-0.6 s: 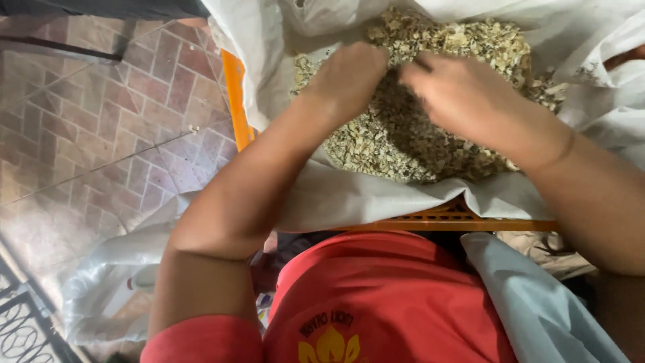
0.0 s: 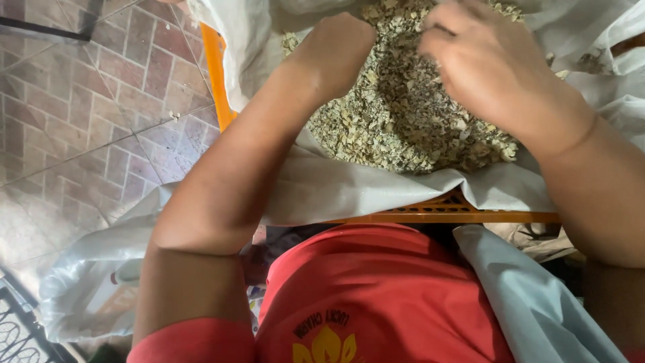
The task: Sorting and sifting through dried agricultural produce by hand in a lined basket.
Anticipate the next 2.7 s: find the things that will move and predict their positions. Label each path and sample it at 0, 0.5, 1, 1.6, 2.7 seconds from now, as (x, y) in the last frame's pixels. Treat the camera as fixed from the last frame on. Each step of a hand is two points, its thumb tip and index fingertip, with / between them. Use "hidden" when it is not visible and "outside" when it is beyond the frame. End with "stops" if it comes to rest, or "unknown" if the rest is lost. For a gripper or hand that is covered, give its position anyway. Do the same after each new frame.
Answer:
left hand: (332, 54)/(341, 67) (344, 58)/(346, 51) (328, 45)/(344, 52) (363, 85)/(390, 42) (346, 45)/(381, 38)
right hand: (456, 45)/(426, 54) (374, 110)/(354, 105) (408, 81)/(386, 80) (425, 122)/(401, 106) (440, 35)/(426, 33)

